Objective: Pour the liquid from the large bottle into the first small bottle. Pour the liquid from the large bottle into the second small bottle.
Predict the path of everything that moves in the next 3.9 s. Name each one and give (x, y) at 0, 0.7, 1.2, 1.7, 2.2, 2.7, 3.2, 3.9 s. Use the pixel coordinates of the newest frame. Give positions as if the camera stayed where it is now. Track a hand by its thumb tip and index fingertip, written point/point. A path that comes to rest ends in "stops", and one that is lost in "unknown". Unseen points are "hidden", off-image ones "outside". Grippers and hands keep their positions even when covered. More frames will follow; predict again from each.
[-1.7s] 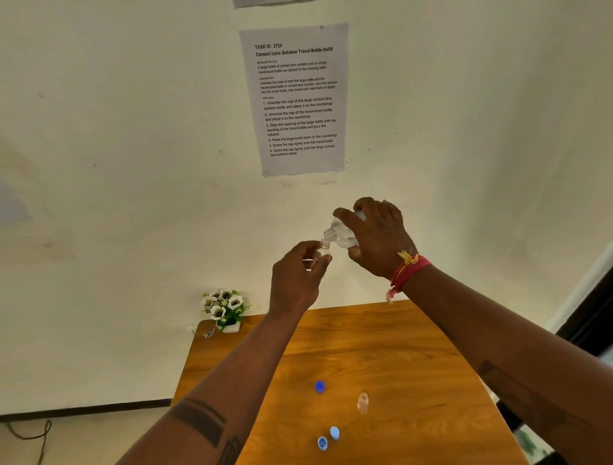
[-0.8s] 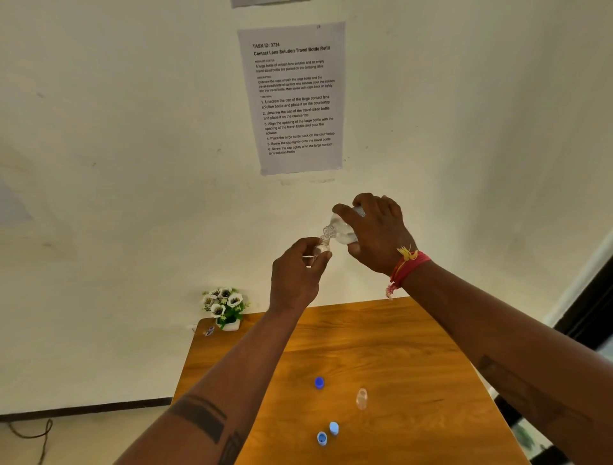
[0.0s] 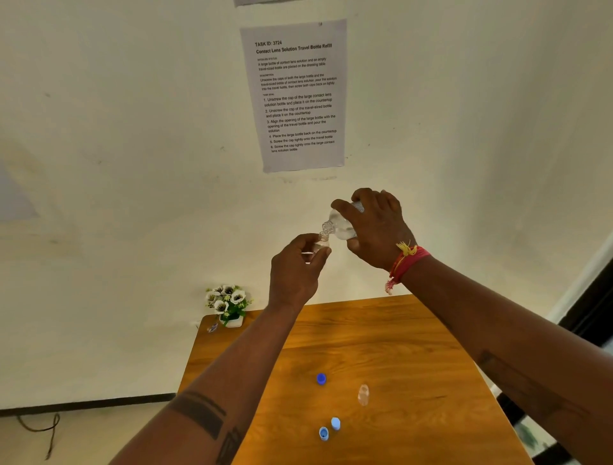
large clear plastic bottle: (346, 221) (345, 220) (347, 224) (353, 265) (380, 344) (393, 377) (393, 370) (390, 374)
small clear travel bottle: (321, 245) (320, 242) (320, 244) (331, 269) (337, 347) (351, 352) (355, 354) (355, 358)
left hand: (326, 247)/(318, 236) (326, 244)/(318, 234) (327, 246)/(319, 236) (337, 274)/(330, 263) (342, 352)/(335, 341) (356, 356)/(349, 348) (359, 356)/(354, 348) (342, 386)/(344, 370)
right hand: (353, 240)/(342, 206) (351, 238)/(341, 204) (351, 242)/(344, 209) (342, 283)/(351, 249) (368, 357)/(380, 328) (381, 389)/(395, 360) (382, 379)/(396, 355) (379, 382)/(394, 359)

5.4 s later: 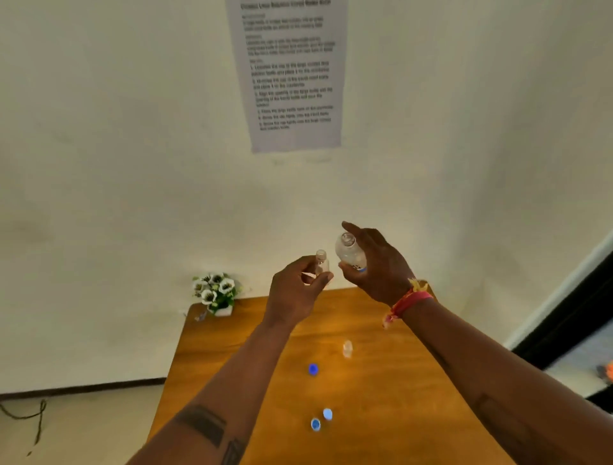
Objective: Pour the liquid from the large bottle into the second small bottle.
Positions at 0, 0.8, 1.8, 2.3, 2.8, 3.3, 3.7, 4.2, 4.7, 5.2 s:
large clear plastic bottle: (351, 251) (340, 205) (338, 200) (338, 199) (339, 196) (341, 194) (342, 191) stops
small clear travel bottle: (321, 263) (314, 220) (315, 220) (315, 220) (316, 218) (318, 218) (318, 215) stops
left hand: (330, 273)/(321, 260) (322, 232)/(313, 219) (322, 232)/(311, 218) (322, 231)/(313, 219) (324, 229)/(314, 218) (325, 228)/(316, 217) (326, 227)/(316, 216) (326, 224)/(316, 213) (325, 222)/(314, 210) (324, 221)/(313, 209)
right hand: (340, 268)/(346, 223) (341, 225)/(336, 182) (347, 219)/(333, 178) (351, 215)/(332, 178) (355, 212)/(334, 176) (356, 209)/(335, 174) (359, 208)/(336, 171) (360, 206)/(335, 169) stops

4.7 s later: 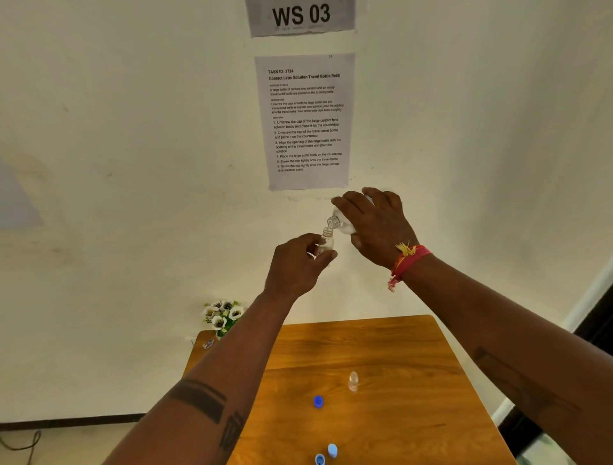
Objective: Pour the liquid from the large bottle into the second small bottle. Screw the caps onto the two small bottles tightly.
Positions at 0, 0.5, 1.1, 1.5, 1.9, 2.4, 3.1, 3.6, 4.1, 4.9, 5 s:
large clear plastic bottle: (347, 220) (346, 220) (347, 221) (349, 223) (351, 235) (368, 307) (395, 402) (394, 407) stops
small clear travel bottle: (326, 241) (326, 241) (325, 242) (327, 243) (330, 252) (338, 306) (360, 410) (361, 424) stops
left hand: (333, 250)/(323, 240) (333, 249)/(322, 239) (333, 250)/(323, 239) (335, 252)/(326, 241) (339, 260)/(330, 249) (346, 310)/(338, 299) (366, 416)/(362, 402) (367, 428)/(362, 415) (357, 440)/(342, 410) (313, 461)/(310, 448) (313, 460)/(310, 447)
right hand: (363, 233)/(342, 202) (362, 234)/(341, 202) (362, 235)/(342, 202) (363, 236)/(343, 203) (357, 251)/(349, 216) (354, 318)/(370, 289) (384, 410)/(400, 385) (383, 419)/(403, 388) (373, 459)/(390, 450) outside/(329, 440) outside/(330, 450)

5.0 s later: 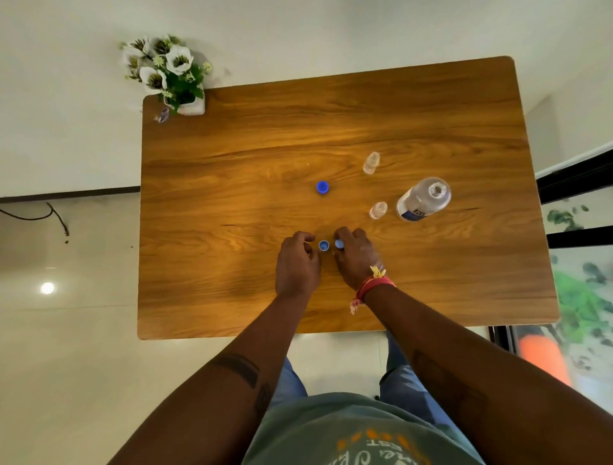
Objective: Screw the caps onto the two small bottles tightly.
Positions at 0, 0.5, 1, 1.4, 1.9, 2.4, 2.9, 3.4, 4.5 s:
small clear travel bottle: (378, 210) (377, 211) (375, 212) (371, 209) (363, 212) (361, 215) (357, 215) (357, 216) (361, 219)
small light blue cap: (339, 244) (380, 213) (386, 205) (381, 204) (375, 206) (373, 209) (369, 210) stops
left hand: (316, 248)/(312, 236) (359, 219)/(354, 205) (374, 221)/(380, 197) (373, 216)/(379, 201) (369, 218)/(372, 203) (366, 220)/(369, 204) (359, 220)/(365, 206) (364, 221)/(364, 204) (353, 232)/(351, 200)
right hand: (337, 251)/(335, 236) (377, 225)/(378, 208) (383, 214)/(387, 201) (377, 207)/(388, 200) (371, 212)/(379, 204) (368, 212)/(377, 206) (359, 214)/(378, 203) (368, 214)/(370, 206) (362, 223)/(368, 201)

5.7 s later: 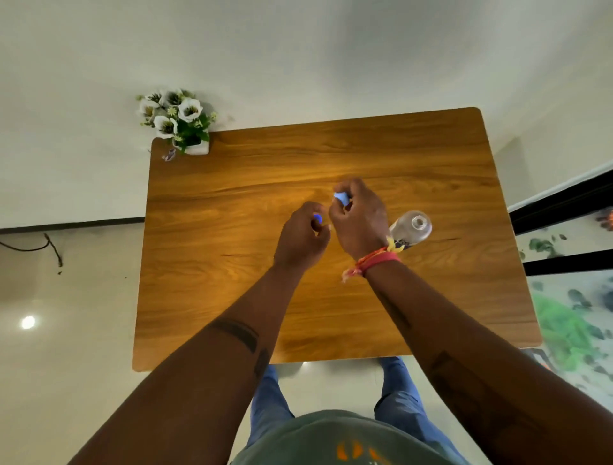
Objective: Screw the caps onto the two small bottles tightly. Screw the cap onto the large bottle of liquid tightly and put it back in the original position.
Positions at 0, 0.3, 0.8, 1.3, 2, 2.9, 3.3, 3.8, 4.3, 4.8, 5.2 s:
small clear travel bottle: (361, 198) (361, 198) (356, 199) (349, 203) (351, 204) (348, 206) (353, 203) stops
dark blue bottle cap: (317, 219) (317, 219) (317, 219) hidden hidden hidden hidden (318, 204) (423, 202) (427, 221) (424, 217)
small light blue cap: (341, 198) (373, 186) (362, 189) (355, 194) stops
left hand: (327, 228)/(324, 212) (352, 208)/(346, 186) (361, 203)/(364, 190) (351, 203)/(355, 197) (353, 205)/(356, 197) (330, 214)/(325, 189) (295, 226)/(294, 212) (304, 208)/(310, 201) (377, 213)/(387, 202) (420, 239)/(417, 214) (414, 235)/(413, 207)
right hand: (336, 200)/(336, 191) (374, 189)/(374, 176) (367, 196)/(361, 186) (358, 198)/(354, 181) (361, 197)/(360, 190) (345, 207)/(348, 196) (315, 218)/(312, 207) (318, 202)/(324, 190) (411, 202)/(422, 199) (430, 230)/(424, 212) (414, 217)/(432, 212)

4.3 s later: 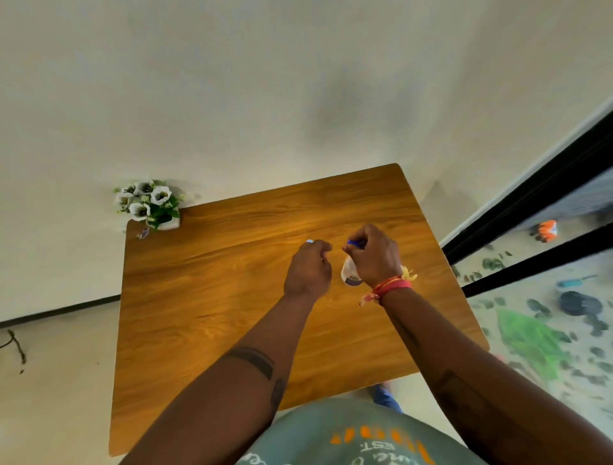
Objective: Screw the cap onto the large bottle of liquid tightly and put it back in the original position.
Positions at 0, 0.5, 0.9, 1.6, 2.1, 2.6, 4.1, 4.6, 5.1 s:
dark blue bottle cap: (354, 244) (364, 257) stops
left hand: (322, 257)/(329, 247) (362, 274)/(358, 253) (357, 271)/(353, 248) (362, 273)/(355, 249) (358, 273)/(354, 251) (359, 273)/(354, 249) (355, 273)/(354, 251) (357, 273)/(354, 249) (363, 274)/(354, 247)
right hand: (345, 245)/(352, 241) (368, 265)/(360, 251) (352, 256)/(368, 250) (358, 262)/(365, 245) (364, 269)/(362, 250) (362, 265)/(365, 252) (364, 268)/(353, 246) (359, 264)/(363, 252) (368, 285)/(378, 246)

